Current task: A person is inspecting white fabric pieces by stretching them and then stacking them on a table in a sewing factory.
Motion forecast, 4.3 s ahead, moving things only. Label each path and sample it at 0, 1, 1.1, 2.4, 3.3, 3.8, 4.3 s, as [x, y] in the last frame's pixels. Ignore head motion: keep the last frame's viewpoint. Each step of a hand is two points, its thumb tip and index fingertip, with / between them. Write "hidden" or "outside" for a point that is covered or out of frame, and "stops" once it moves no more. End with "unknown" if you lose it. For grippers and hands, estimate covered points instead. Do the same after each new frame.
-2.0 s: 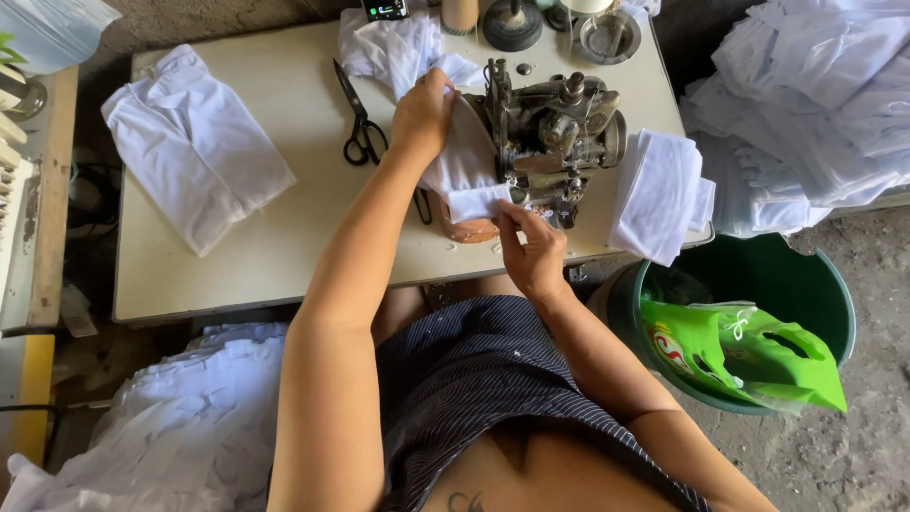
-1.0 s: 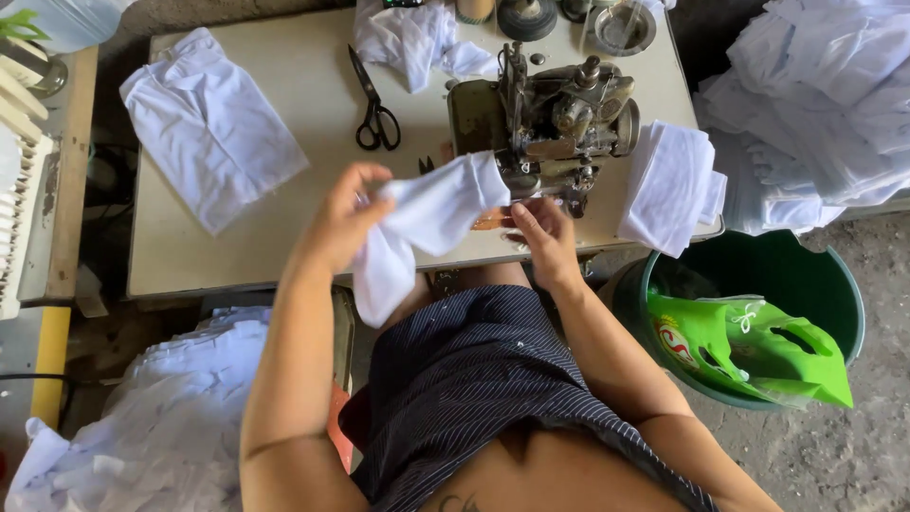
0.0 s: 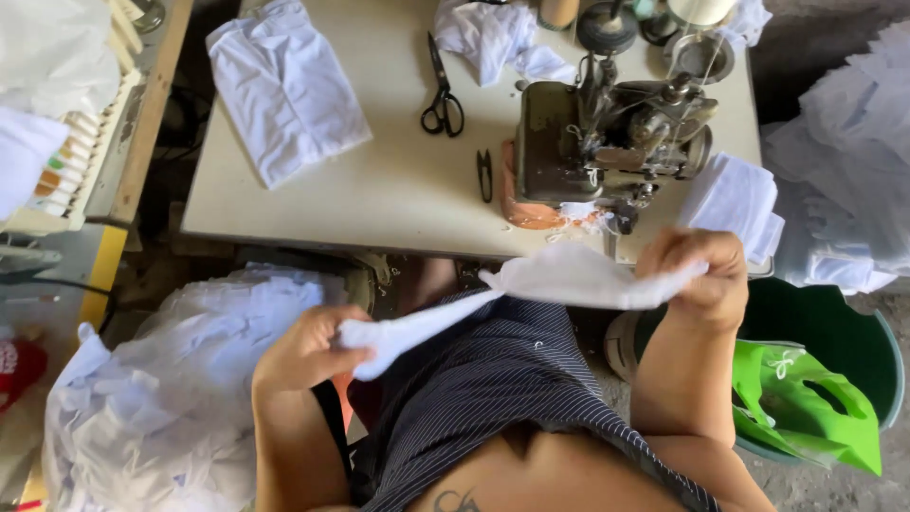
small white pants: [526, 289] [386, 288] [381, 270] [280, 83] [304, 102] stops
bunch of white fabric pieces: hidden hidden hidden hidden hidden [15, 360] [35, 367]
left hand: [372, 352]/[374, 334] [325, 294]/[330, 284] [317, 297]/[320, 286] [279, 169]/[256, 167] [100, 307]/[5, 354] outside outside
right hand: [669, 280]/[676, 272] [444, 248]/[438, 251] [432, 261]/[421, 240] [337, 140]/[320, 117] [377, 251]/[381, 201] [391, 252]/[399, 210] [328, 305]/[321, 234]

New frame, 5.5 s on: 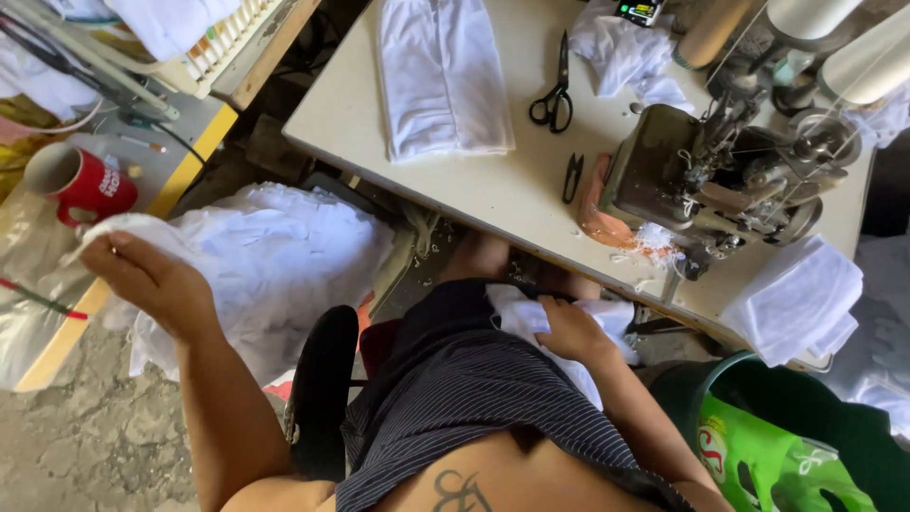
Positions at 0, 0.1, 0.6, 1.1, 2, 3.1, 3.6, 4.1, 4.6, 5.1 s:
small white pants: [149, 239] [149, 223] [518, 270] [645, 247] [721, 271] [640, 219] [620, 244] [619, 269] [628, 277] [623, 261]
bunch of white fabric pieces: [557, 330] [552, 326] [582, 345] stops
left hand: [117, 238]/[129, 240] [114, 227]/[127, 226] [557, 289]/[554, 279] [611, 200]/[612, 194] [825, 234]/[793, 210] [744, 141]/[753, 131] [696, 181]/[699, 177] [658, 237]/[678, 208] [670, 222]/[693, 202] [676, 228]/[683, 208]
right hand: [539, 338]/[541, 305] [541, 330]/[538, 300] [516, 292]/[551, 217] [717, 250]/[730, 250] [843, 220]/[825, 214] [648, 275]/[649, 272] [602, 313]/[608, 316] [596, 333]/[601, 332] [625, 326]/[626, 326] [623, 299]/[621, 305]

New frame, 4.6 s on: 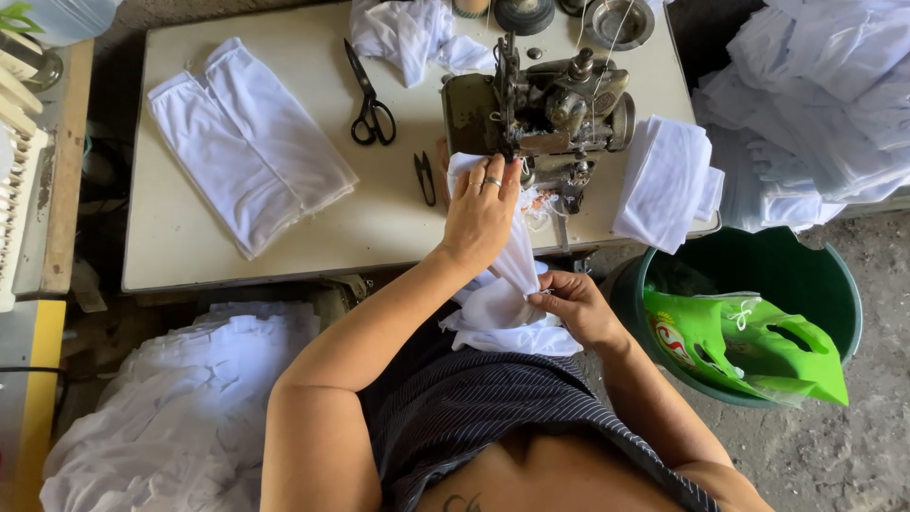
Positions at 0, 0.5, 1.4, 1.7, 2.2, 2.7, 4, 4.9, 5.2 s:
small white pants: [505, 256] [493, 244] [491, 204] [489, 213] [491, 205] [495, 205] [490, 201] [494, 204] [495, 211]
left hand: [511, 188]/[518, 161] [519, 190]/[514, 170] [515, 192]/[488, 130] [517, 177]/[479, 95] [483, 281]/[467, 278] [558, 288]/[555, 286] [436, 153]/[407, 159] [455, 165]/[446, 176] [471, 178]/[454, 183]
right hand: [529, 299]/[530, 298] [513, 277]/[514, 283] [513, 209]/[512, 222] [519, 224]/[520, 235] [537, 281]/[540, 278] [563, 278]/[575, 292] [554, 297]/[561, 282] [547, 295]/[554, 292] [548, 299]/[553, 294]

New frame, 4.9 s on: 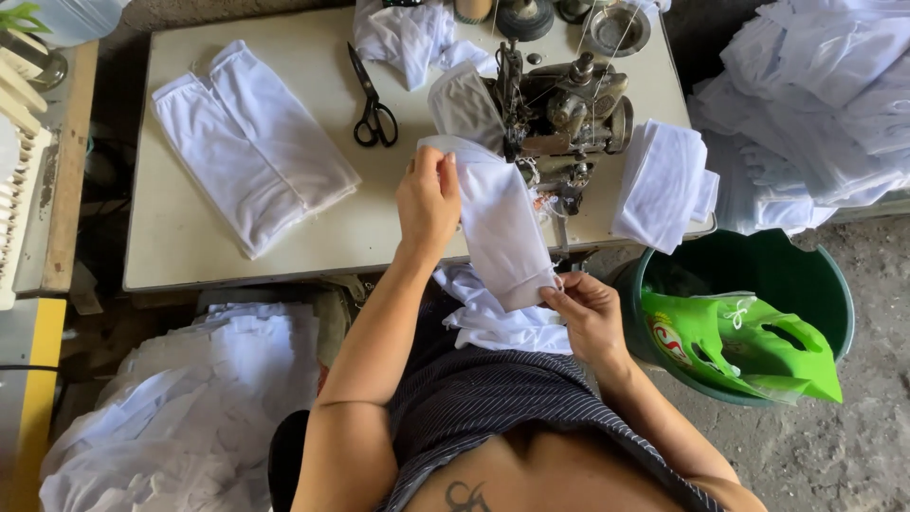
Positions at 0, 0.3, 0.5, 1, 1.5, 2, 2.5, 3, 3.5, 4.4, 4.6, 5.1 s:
small white pants: [491, 199] [492, 206] [489, 198] [482, 175] [479, 173] [476, 169] [470, 137] [461, 106] [435, 221] [485, 257] [409, 379] [355, 361]
left hand: [452, 160]/[444, 171] [468, 173]/[451, 178] [464, 164]/[450, 168] [517, 191]/[514, 169] [507, 173]/[496, 153] [472, 102]/[470, 81] [445, 56]/[450, 57] [424, 5]/outside [396, 207]/[395, 165] [323, 357]/[314, 347] [277, 440]/[280, 427] [260, 416]/[300, 392]
right hand: [543, 289]/[549, 286] [543, 293]/[548, 288] [532, 290]/[538, 286] [528, 294]/[531, 291] [513, 264]/[518, 261] [509, 229]/[517, 226] [512, 201]/[507, 189] [517, 204]/[513, 171] [507, 208]/[507, 216] [598, 236]/[607, 230] [574, 325]/[555, 307] [433, 351]/[423, 357]

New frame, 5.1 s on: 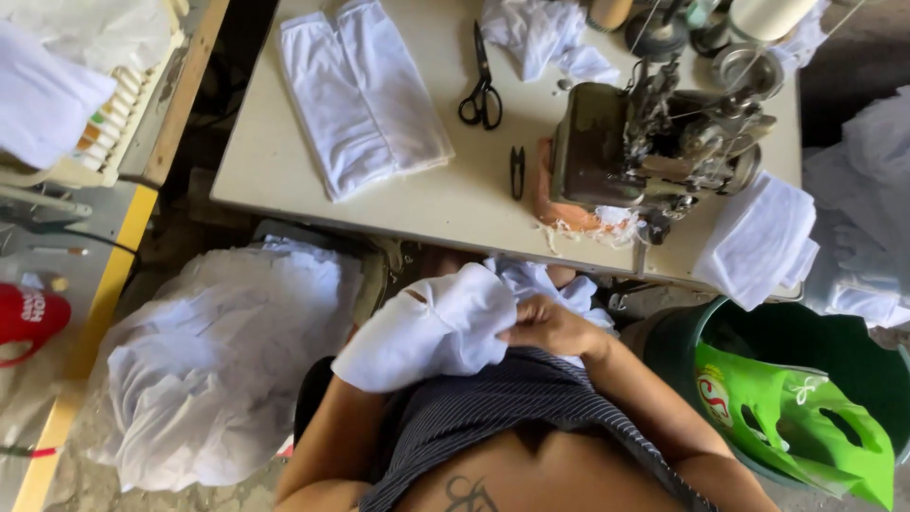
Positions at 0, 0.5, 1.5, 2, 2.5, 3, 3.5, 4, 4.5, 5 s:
small white pants: [431, 327] [380, 284] [323, 60] [323, 114] [349, 163] [360, 200] [376, 172] [298, 1] [333, 93] [419, 169]
left hand: [334, 352]/[374, 341] [369, 306]/[372, 293] outside [258, 64]/[251, 69] [270, 81]/[284, 59] [255, 191]/[259, 110] [260, 145]/[233, 150] [180, 31]/[186, 36] [361, 228]/[356, 202] [503, 279]/[481, 262]
right hand: [505, 339]/[494, 342] [514, 275]/[509, 239] [394, 35]/outside [439, 28]/[435, 28] [476, 84]/[486, 103] [548, 113]/[544, 101] [546, 49]/[552, 39] outside [465, 180]/[454, 159] [570, 314]/[567, 290]

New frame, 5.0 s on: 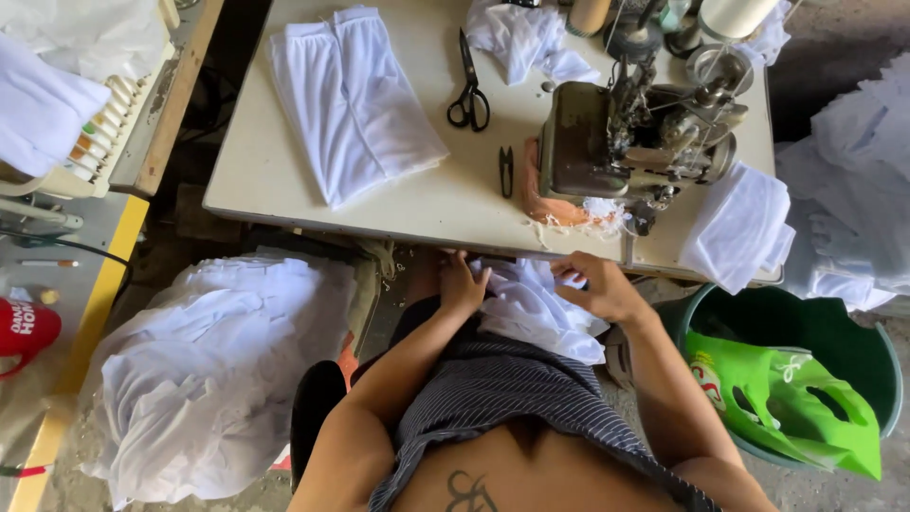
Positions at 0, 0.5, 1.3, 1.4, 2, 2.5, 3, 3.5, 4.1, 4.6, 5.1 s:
small white pants: hidden [524, 292] [616, 240] [626, 229] [570, 260] [563, 194] [543, 200] [584, 190] [554, 241] [567, 257] [565, 245]
left hand: [489, 269]/[467, 254] [513, 270]/[513, 269] [540, 155]/[561, 158] [521, 157]/[529, 155] [658, 182]/[647, 146] [671, 100]/[666, 85] [593, 81]/[587, 73] [594, 108]/[585, 98] [594, 169]/[591, 161] [595, 188]/[609, 166] [603, 185]/[606, 172]
right hand: [554, 293]/[550, 270] [554, 305]/[564, 276] [742, 229]/[712, 216] [751, 209]/[737, 194] [668, 159]/[657, 153] [592, 232]/[606, 216] [581, 245]/[571, 230] [610, 215]/[623, 215] [547, 296]/[552, 297] [587, 300]/[584, 295] [573, 286]/[575, 287]

